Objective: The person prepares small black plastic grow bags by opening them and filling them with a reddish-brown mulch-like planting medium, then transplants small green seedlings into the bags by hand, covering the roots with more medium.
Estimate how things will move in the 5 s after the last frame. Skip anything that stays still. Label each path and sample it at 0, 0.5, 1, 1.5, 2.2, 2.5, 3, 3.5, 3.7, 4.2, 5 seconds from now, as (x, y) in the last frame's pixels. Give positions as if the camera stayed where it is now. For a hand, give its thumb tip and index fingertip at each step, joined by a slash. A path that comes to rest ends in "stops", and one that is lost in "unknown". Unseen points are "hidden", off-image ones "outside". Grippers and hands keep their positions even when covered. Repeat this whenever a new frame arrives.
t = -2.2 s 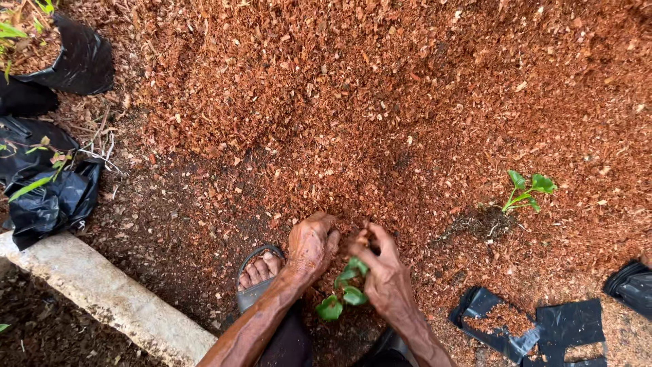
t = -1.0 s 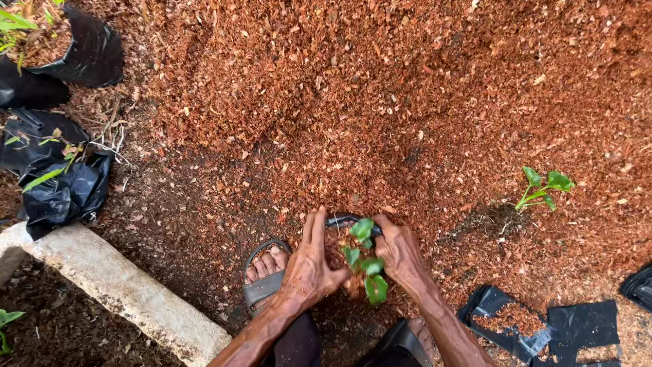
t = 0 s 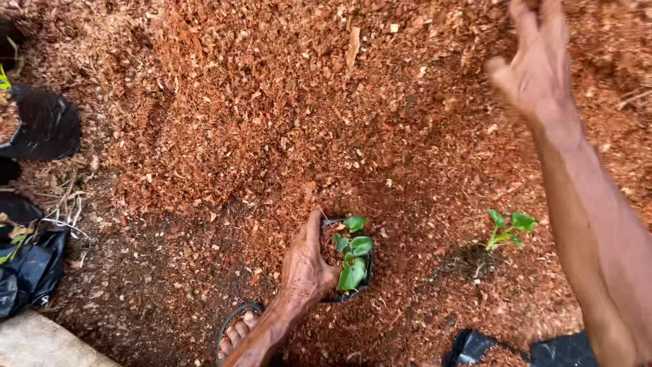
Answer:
black plastic grow bag with seedling: (346, 259) (339, 255) (348, 253) (351, 263) (337, 262) (341, 261) (341, 264) (338, 276) (337, 277) (347, 279) (335, 291)
left hand: (343, 274)/(318, 212) (331, 268)/(319, 216) (327, 215)/(319, 226) (333, 274)/(331, 234) (312, 287)/(304, 282) (327, 271)/(308, 258) (317, 289)/(309, 307) (319, 303)/(304, 286) (319, 318)/(299, 259) (334, 309)/(359, 273) (314, 277)/(319, 252)
right hand: (466, 73)/(495, 34) (396, 214)/(405, 199) (368, 298)/(373, 290) (377, 293)/(376, 272) (382, 314)/(368, 293) (401, 301)/(391, 266) (392, 339)/(393, 309) (380, 346)/(363, 317) (377, 330)/(360, 305) (393, 279)/(393, 246) (368, 305)/(367, 305)

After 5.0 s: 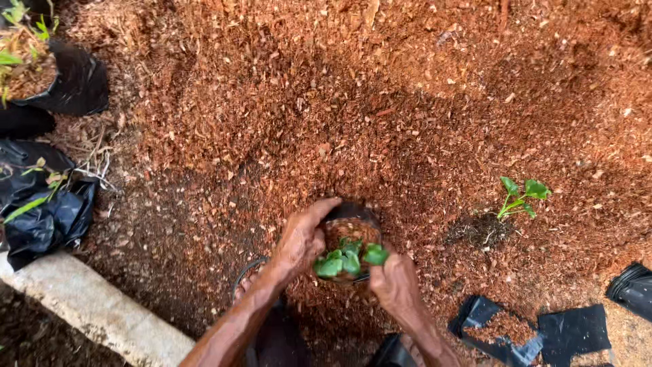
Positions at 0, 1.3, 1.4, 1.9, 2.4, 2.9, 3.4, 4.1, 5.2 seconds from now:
black plastic grow bag with seedling: (348, 242) (348, 236) (350, 237) (345, 242) (343, 236) (362, 236) (353, 229) (351, 239) (351, 233)
green seedling with exposed root ball: (507, 208) (507, 208) (507, 208) (507, 208) (507, 208) (515, 214) (559, 266) stops
left hand: (329, 225)/(335, 201) (337, 264)/(327, 217) (343, 265)/(329, 217) (329, 239)/(323, 202) (323, 238)/(316, 202) (351, 236)/(345, 194) (335, 226)/(333, 196) (317, 222)/(331, 193) (335, 259)/(313, 202)
right hand: (380, 257)/(379, 258) (394, 264)/(388, 238) (381, 263)/(380, 234) (381, 252)/(381, 232) (362, 256)/(360, 243) (469, 256)/(473, 236) (476, 186)/(507, 152) (388, 266)/(378, 249) (396, 281)/(375, 274)

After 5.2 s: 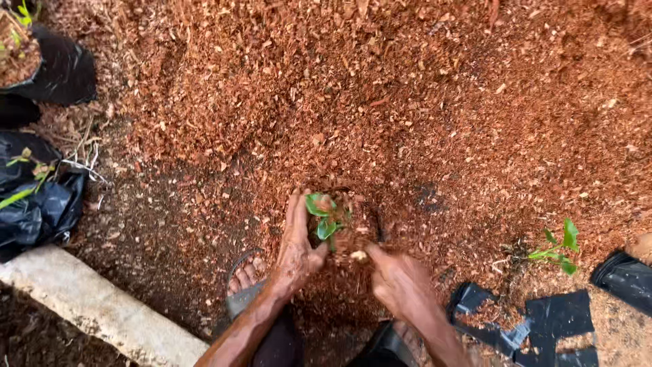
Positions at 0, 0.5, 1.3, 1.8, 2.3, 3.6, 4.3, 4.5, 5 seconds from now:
left hand: (328, 250)/(306, 195) (324, 246)/(315, 192) (332, 247)/(318, 206) (342, 237)/(361, 219) (346, 253)/(353, 249) (344, 267)/(356, 250) (319, 217)/(314, 183) (328, 229)/(326, 198) (305, 233)/(303, 218)
right hand: (389, 271)/(368, 265) (374, 266)/(359, 242) (417, 252)/(410, 223) (393, 178)/(397, 158) (384, 246)/(364, 232) (388, 254)/(366, 222) (386, 258)/(370, 244) (380, 248)/(361, 241) (377, 247)/(366, 212)

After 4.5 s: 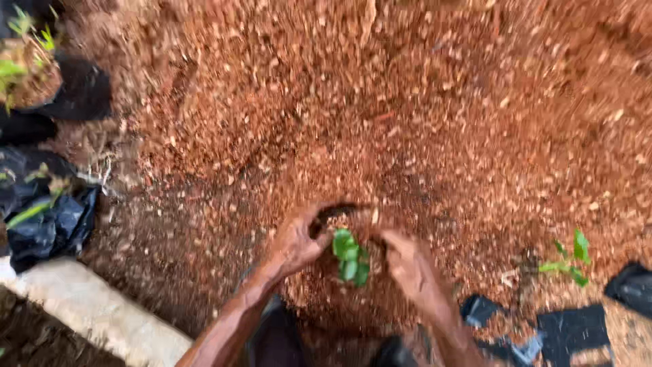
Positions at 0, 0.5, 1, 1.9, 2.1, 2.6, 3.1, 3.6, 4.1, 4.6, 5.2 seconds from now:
left hand: (335, 238)/(333, 206) (311, 240)/(309, 225) (337, 253)/(327, 212) (344, 304)/(344, 306) (336, 286)/(345, 299) (318, 266)/(311, 280) (335, 267)/(320, 228) (342, 237)/(353, 219) (323, 271)/(303, 221) (330, 240)/(351, 203) (349, 280)/(360, 248)
right hand: (386, 257)/(367, 249) (383, 255)/(372, 221) (399, 278)/(385, 243) (397, 304)/(394, 288) (413, 305)/(392, 304) (347, 306)/(347, 319) (419, 278)/(413, 252) (410, 260)/(406, 243) (377, 291)/(358, 285) (388, 248)/(364, 226) (396, 275)/(379, 255)

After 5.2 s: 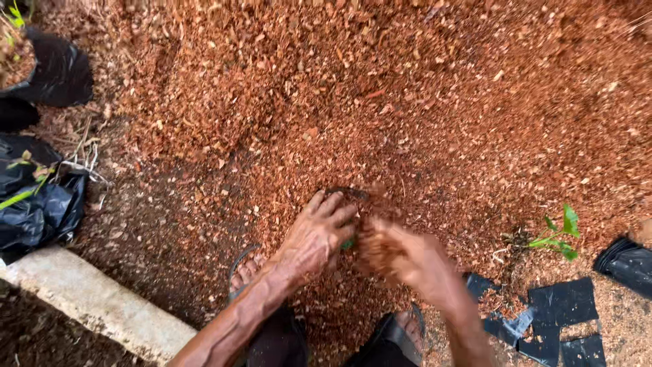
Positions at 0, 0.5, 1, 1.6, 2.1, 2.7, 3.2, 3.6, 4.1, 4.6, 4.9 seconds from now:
black plastic grow bag with seedling: (351, 222) (342, 231) (347, 230) (339, 217) (330, 215) (332, 222) (333, 233) (338, 237) (332, 243) (348, 237) (355, 234)
left hand: (343, 265)/(354, 234) (321, 250)/(319, 215) (314, 234)/(319, 196) (307, 234)/(308, 186) (324, 267)/(354, 228) (329, 281)/(356, 247) (331, 278)/(348, 256) (318, 271)/(346, 245) (311, 235)/(304, 199) (320, 268)/(318, 213) (341, 257)/(362, 241)
right hand: (389, 259)/(372, 240) (396, 269)/(375, 243) (390, 254)/(387, 215) (382, 226)/(368, 199) (383, 197)/(363, 169) (378, 162)/(382, 126) (378, 240)/(341, 221) (375, 243)/(355, 226) (373, 238)/(363, 209) (389, 261)/(395, 218) (391, 266)/(390, 233)

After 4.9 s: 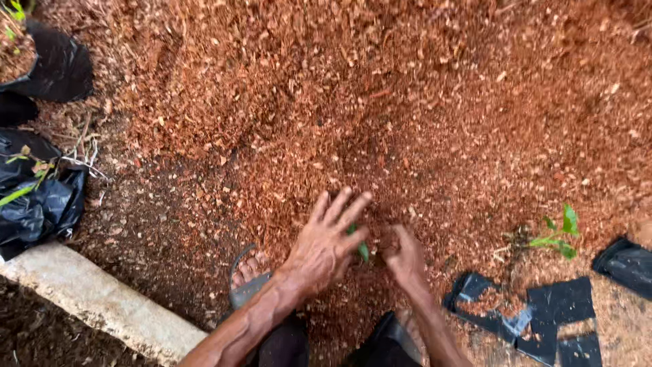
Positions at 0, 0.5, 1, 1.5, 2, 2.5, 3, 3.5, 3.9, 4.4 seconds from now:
black plastic grow bag with seedling: (359, 234) (351, 222) (339, 234) (344, 237) (341, 238) (349, 239) (345, 229) (339, 236) (338, 223) (339, 222)
left hand: (344, 258)/(365, 242) (339, 243)/(351, 222) (313, 261)/(304, 278) (333, 261)/(312, 279) (323, 269)/(314, 281) (338, 261)/(358, 225) (328, 246)/(338, 217) (316, 263)/(313, 211) (313, 258)/(332, 209) (322, 244)/(338, 214)
right hand: (393, 267)/(392, 234) (386, 283)/(365, 241) (366, 304)/(346, 274) (372, 304)/(378, 275) (371, 287)/(357, 275) (399, 263)/(400, 226) (372, 279)/(362, 259) (385, 245)/(390, 216) (402, 257)/(390, 216) (375, 282)/(358, 251)

